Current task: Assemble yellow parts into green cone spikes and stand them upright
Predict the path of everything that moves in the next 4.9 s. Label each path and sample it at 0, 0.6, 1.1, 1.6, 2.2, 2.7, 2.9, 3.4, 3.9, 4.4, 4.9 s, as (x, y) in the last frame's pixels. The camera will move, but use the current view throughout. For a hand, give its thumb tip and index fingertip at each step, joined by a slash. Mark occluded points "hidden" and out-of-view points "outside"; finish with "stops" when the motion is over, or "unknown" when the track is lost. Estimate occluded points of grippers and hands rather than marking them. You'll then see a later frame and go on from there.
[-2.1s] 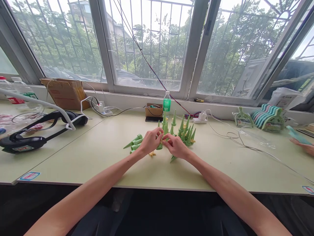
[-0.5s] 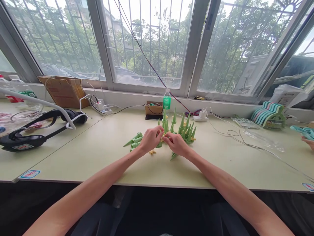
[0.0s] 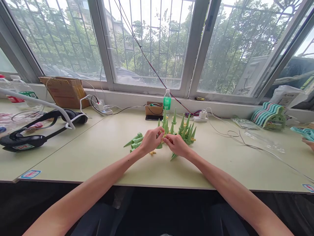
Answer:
green cone spike: (160, 144) (160, 144) (160, 143) (162, 141) (165, 139) stops
right hand: (164, 139)/(169, 145) (164, 140)/(168, 144) (164, 139)/(165, 142) (165, 137)/(165, 141) (167, 135)/(165, 138) (166, 135)/(170, 142) (166, 135)/(171, 142) (165, 137)/(167, 139) (166, 136)/(169, 141) (166, 135)/(172, 142) (166, 134)/(173, 142)

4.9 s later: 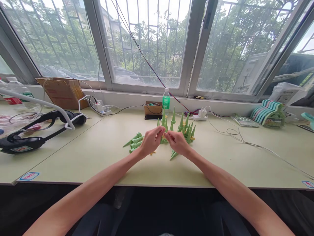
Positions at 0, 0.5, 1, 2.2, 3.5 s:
green cone spike: (163, 139) (163, 139) (162, 137) (167, 136) (175, 119)
left hand: (163, 131)/(165, 133) (163, 131)/(164, 131) (161, 127)/(164, 127) (168, 134)/(167, 129) (172, 148)/(170, 152)
right hand: (165, 134)/(172, 141) (165, 133)/(173, 141) (168, 131)/(171, 141) (174, 127)/(179, 136) (180, 109)/(181, 117)

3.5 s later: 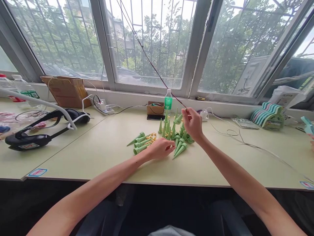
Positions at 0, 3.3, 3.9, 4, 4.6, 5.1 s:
right hand: (183, 110)/(185, 117) (172, 136)/(168, 135) (170, 137)/(168, 138) (170, 136)/(169, 138) (170, 136)/(168, 138) (169, 139)/(167, 140)

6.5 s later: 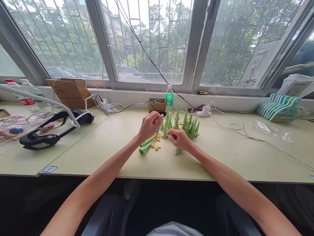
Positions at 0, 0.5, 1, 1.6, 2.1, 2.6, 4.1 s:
yellow plastic valve part: (167, 133) (164, 134) (156, 134) hidden hidden hidden hidden
left hand: (163, 117)/(160, 122) (159, 119)/(156, 125) (152, 115)/(150, 124) (158, 118)/(154, 126) (159, 119)/(155, 127) stops
right hand: (169, 136)/(167, 137) (167, 137)/(165, 139) (159, 135)/(159, 136) (164, 139)/(161, 140) (163, 139)/(161, 139) (162, 142)/(160, 140) (165, 138)/(168, 141)

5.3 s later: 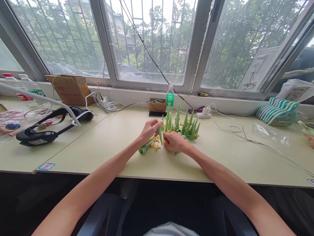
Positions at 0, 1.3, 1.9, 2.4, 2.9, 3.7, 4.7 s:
left hand: (164, 122)/(160, 128) (168, 129)/(164, 135) (166, 127)/(163, 133) (166, 126)/(163, 132) (166, 126)/(163, 132) (166, 127)/(163, 132) (166, 128)/(161, 136)
right hand: (166, 142)/(166, 142) (166, 137)/(166, 141) (166, 134)/(165, 137) (167, 131)/(167, 132) (167, 131)/(166, 132) (166, 131)/(166, 133) (166, 131)/(167, 135)

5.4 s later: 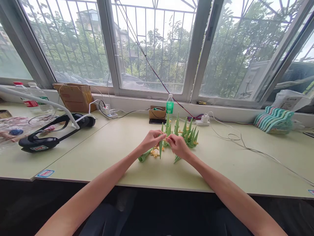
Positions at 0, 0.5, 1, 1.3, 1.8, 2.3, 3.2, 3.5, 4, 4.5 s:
green cone spike: (161, 146) (161, 145) (160, 144) (161, 144) (163, 145) (164, 143) (166, 139) stops
left hand: (167, 135)/(162, 143) (168, 135)/(165, 141) (167, 134)/(163, 139) (168, 134)/(164, 139) (168, 136)/(166, 139) (166, 134)/(165, 137) (160, 126)/(158, 134) (162, 129)/(162, 145) (162, 129)/(164, 149) (163, 131)/(165, 150)
right hand: (167, 138)/(169, 144) (167, 137)/(169, 145) (165, 139)/(168, 145) (166, 138)/(170, 145) (168, 136)/(172, 146) (167, 136)/(169, 143) (172, 133)/(172, 142) (174, 133)/(173, 141) (173, 135)/(172, 141) (171, 137)/(171, 143)

